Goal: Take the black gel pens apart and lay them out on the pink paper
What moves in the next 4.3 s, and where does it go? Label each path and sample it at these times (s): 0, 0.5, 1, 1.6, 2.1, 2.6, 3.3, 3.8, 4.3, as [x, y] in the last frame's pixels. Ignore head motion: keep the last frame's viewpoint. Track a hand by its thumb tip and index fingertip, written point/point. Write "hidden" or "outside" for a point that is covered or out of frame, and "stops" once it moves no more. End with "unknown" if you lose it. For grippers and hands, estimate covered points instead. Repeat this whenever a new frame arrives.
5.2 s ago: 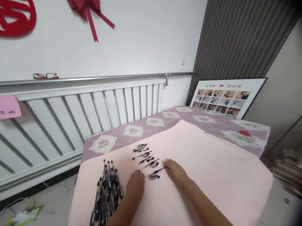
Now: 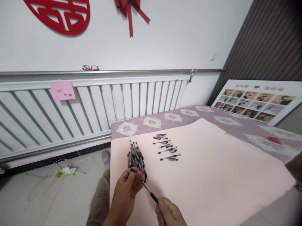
black gel pen: [145, 186] [149, 186] [149, 186] [149, 186] [148, 185] [158, 187] [180, 195] [188, 173] [180, 171]
black pen cap: hidden [170, 207] [171, 205] [173, 206] [174, 206] [183, 198] hidden hidden [201, 167]
left hand: [134, 170]/[136, 169] [134, 172]/[134, 171] [134, 172]/[135, 171] [134, 172]/[135, 170] [134, 171]/[133, 172] [143, 180]/[140, 178] [179, 197]/[181, 191] [191, 174]/[193, 175] [185, 168]/[186, 169]

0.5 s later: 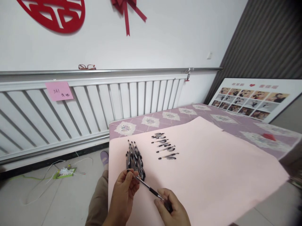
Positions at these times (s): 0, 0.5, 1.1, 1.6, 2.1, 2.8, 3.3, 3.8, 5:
black gel pen: [146, 186] [147, 186] [146, 185] [146, 185] [156, 187] [178, 193] [185, 171] [178, 169] [179, 168]
black pen cap: [168, 206] [168, 204] [170, 204] [172, 204] [181, 196] hidden hidden [198, 165] [189, 168]
left hand: [131, 172]/[132, 171] [132, 172]/[132, 170] [132, 172]/[133, 170] [131, 171]/[131, 172] [140, 180]/[138, 177] [177, 195]/[179, 189] [188, 172]/[190, 173] [183, 166]/[183, 167] [179, 169]/[180, 166]
right hand: [156, 196]/[159, 200] [158, 195]/[159, 197] [158, 193]/[160, 204] [160, 195]/[162, 202] [172, 189]/[173, 194] [188, 188]/[189, 193] [192, 170]/[192, 173] [198, 164]/[192, 158] [194, 171]/[188, 165]

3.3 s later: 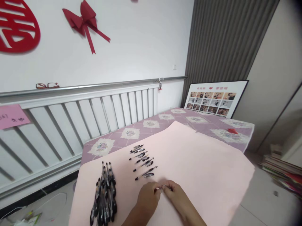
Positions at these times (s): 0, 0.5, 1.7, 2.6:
black gel pen: [157, 189] [152, 187] [154, 184] [152, 178]
black pen cap: hidden [172, 176] [165, 182] hidden
left hand: [159, 190]/[163, 190] [157, 181]/[158, 182] [153, 186]/[155, 182] [148, 181]/[150, 181]
right hand: [163, 185]/[164, 190] [171, 175]/[166, 169] [169, 184]/[163, 179] unknown

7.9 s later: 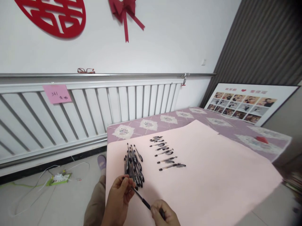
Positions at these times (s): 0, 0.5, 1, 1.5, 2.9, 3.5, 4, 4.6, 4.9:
black gel pen: [141, 198] [141, 196] [141, 195] [141, 195] [153, 194] [156, 193] [158, 194] [172, 199] [180, 193]
black pen cap: hidden [161, 213] [162, 213] [163, 212] [174, 211] [176, 213] [176, 214] [194, 207] [198, 196]
left hand: [129, 178]/[128, 177] [129, 177]/[128, 176] [128, 177]/[128, 175] [128, 178]/[127, 176] [139, 178]/[139, 178] [149, 177]/[148, 177] [150, 177]/[149, 178] [159, 191]/[161, 192] [179, 196]/[181, 190]

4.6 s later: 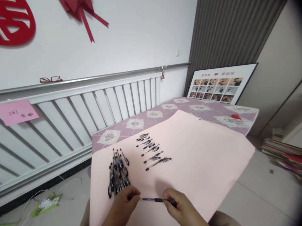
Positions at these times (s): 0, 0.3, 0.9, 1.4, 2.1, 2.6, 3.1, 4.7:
black gel pen: [152, 200] [161, 190] [168, 170] [170, 168] [169, 168] [166, 170] [166, 169] [161, 166]
black pen cap: [173, 202] [178, 189] hidden hidden [178, 163] [173, 168] [172, 168] [168, 164]
left hand: [139, 195]/[141, 195] [160, 194]/[163, 186] [169, 170]/[171, 170] [168, 169]/[170, 168] [168, 170]/[169, 169] [163, 174]/[164, 172] [162, 171]/[163, 172] [111, 195]/[113, 181]
right hand: [166, 199]/[168, 206] [176, 189]/[174, 193] [177, 167]/[173, 169] [177, 165]/[172, 159] [178, 163]/[173, 155] [177, 168]/[171, 167] [176, 167]/[174, 167] [128, 158]/[127, 157]

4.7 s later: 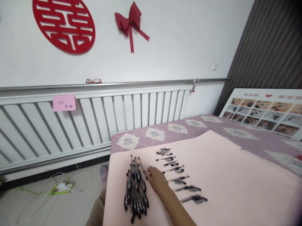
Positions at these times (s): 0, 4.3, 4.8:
black gel pen: [143, 168] outside outside
left hand: [130, 212]/[133, 196] [129, 208]/[128, 207] [137, 208]/[133, 209]

